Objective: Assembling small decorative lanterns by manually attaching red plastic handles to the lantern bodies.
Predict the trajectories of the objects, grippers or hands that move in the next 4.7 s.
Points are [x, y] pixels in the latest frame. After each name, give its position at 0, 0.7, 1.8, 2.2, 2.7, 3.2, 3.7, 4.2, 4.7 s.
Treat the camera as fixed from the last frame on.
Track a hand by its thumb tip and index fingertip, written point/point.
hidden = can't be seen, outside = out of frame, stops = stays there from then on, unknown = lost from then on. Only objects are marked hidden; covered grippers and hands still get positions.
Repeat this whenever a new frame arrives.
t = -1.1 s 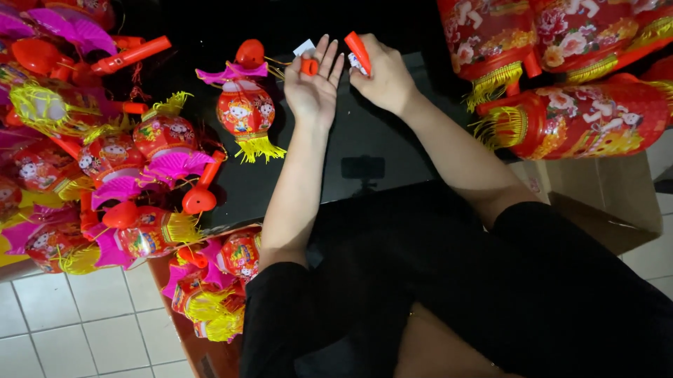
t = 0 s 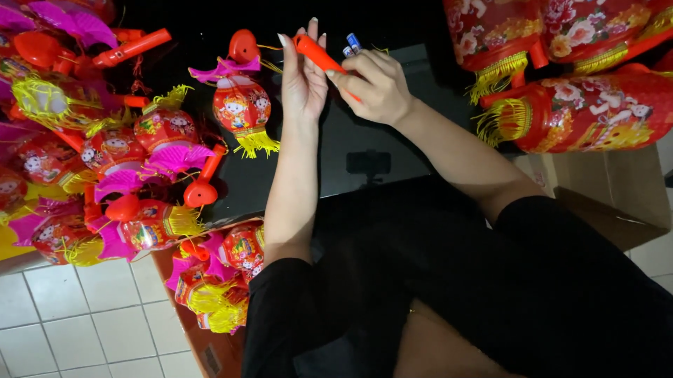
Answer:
red plastic tube handle: [328, 65] [341, 59] [343, 50] [345, 48] [344, 49] [337, 51] [337, 52] [344, 49] [346, 52]
left hand: [285, 41]/[302, 31] [300, 39]/[301, 28] [304, 40]/[300, 24] [307, 44]/[301, 19] [312, 42]/[304, 16] [311, 42]/[303, 18] [309, 43]/[303, 20] [312, 46]/[306, 18] [315, 48]/[309, 21]
right hand: [334, 70]/[339, 75] [343, 67]/[347, 51] [348, 62]/[351, 46] [351, 52]/[354, 56] [345, 58]/[355, 58] [348, 54]/[351, 66] [350, 53]/[352, 65] [343, 64]/[355, 48] [345, 64]/[353, 51]

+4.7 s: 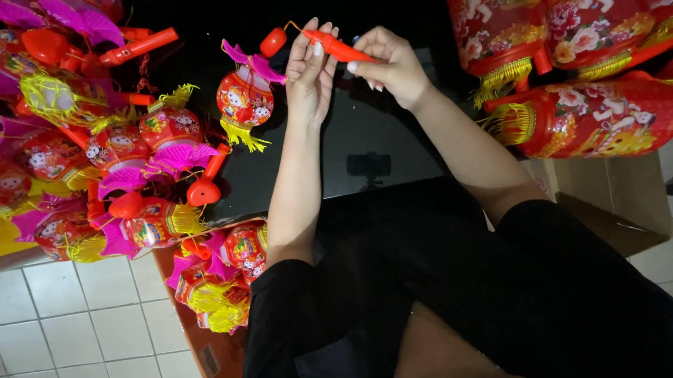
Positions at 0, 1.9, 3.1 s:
small red lantern with pink top and yellow tassel: [245, 98] [254, 338] [250, 309]
left hand: [320, 50]/[314, 23] [265, 323]/[230, 354] unknown
right hand: [349, 67]/[357, 54] [263, 304]/[268, 304] [276, 105]/[277, 113]

